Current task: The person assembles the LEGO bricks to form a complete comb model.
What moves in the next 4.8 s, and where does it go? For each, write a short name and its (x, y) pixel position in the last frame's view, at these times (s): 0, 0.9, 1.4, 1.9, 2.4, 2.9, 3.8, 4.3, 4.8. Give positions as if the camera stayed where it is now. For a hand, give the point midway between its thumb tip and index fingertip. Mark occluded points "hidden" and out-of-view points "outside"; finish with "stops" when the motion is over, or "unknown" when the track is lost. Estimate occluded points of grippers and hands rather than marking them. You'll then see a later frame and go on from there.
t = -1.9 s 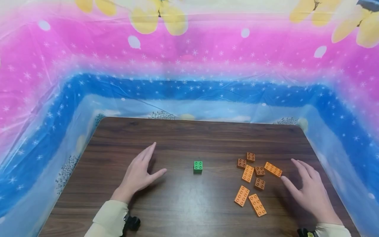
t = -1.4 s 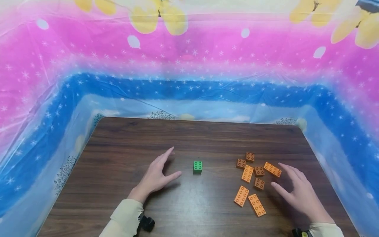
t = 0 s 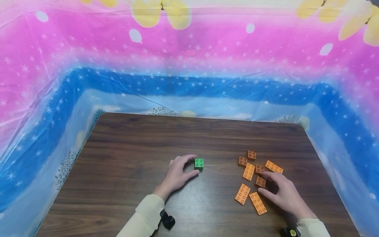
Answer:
brown 2x2 LEGO brick: (261, 182) (261, 181) (262, 180) (261, 176) (253, 171) (242, 166) (224, 162) (215, 162) (209, 161)
right hand: (252, 178) (253, 179) (254, 177) (253, 174) (246, 169) (236, 165) (219, 161) (211, 160) (205, 159)

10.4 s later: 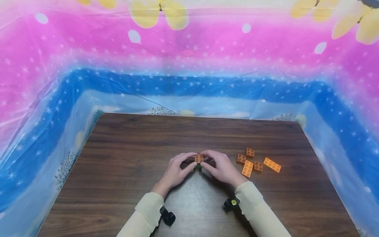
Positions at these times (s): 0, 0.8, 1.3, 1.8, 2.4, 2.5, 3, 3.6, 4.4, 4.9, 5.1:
orange 2x4 LEGO plate: (272, 165) (272, 165) (272, 165) (272, 165) (272, 165) (272, 165) (272, 165) (272, 166) (275, 164) (271, 159) (268, 158)
right hand: (196, 157) (226, 157) (248, 158) (262, 159) (264, 161) (264, 161) (263, 161) (263, 163) (265, 161) (261, 157) (258, 155)

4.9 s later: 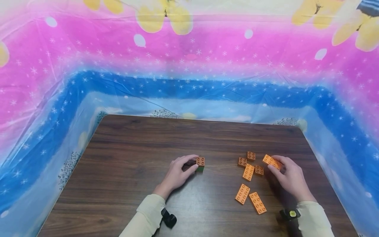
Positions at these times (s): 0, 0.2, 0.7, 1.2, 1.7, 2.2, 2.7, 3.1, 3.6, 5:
orange 2x4 LEGO plate: (272, 162) (269, 161) (259, 158) (249, 158) (242, 158) (236, 158) (229, 159) (224, 159) (219, 160) (209, 161)
right hand: (263, 160) (259, 158) (250, 157) (242, 156) (234, 156) (228, 156) (221, 157) (217, 158) (212, 158) (202, 159)

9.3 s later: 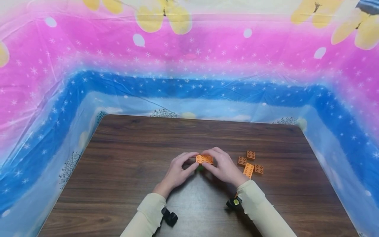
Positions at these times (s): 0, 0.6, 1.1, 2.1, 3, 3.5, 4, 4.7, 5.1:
right hand: (197, 157) (197, 157) (197, 157) (202, 157) (236, 155) (245, 158) (249, 162) (249, 166) (248, 167)

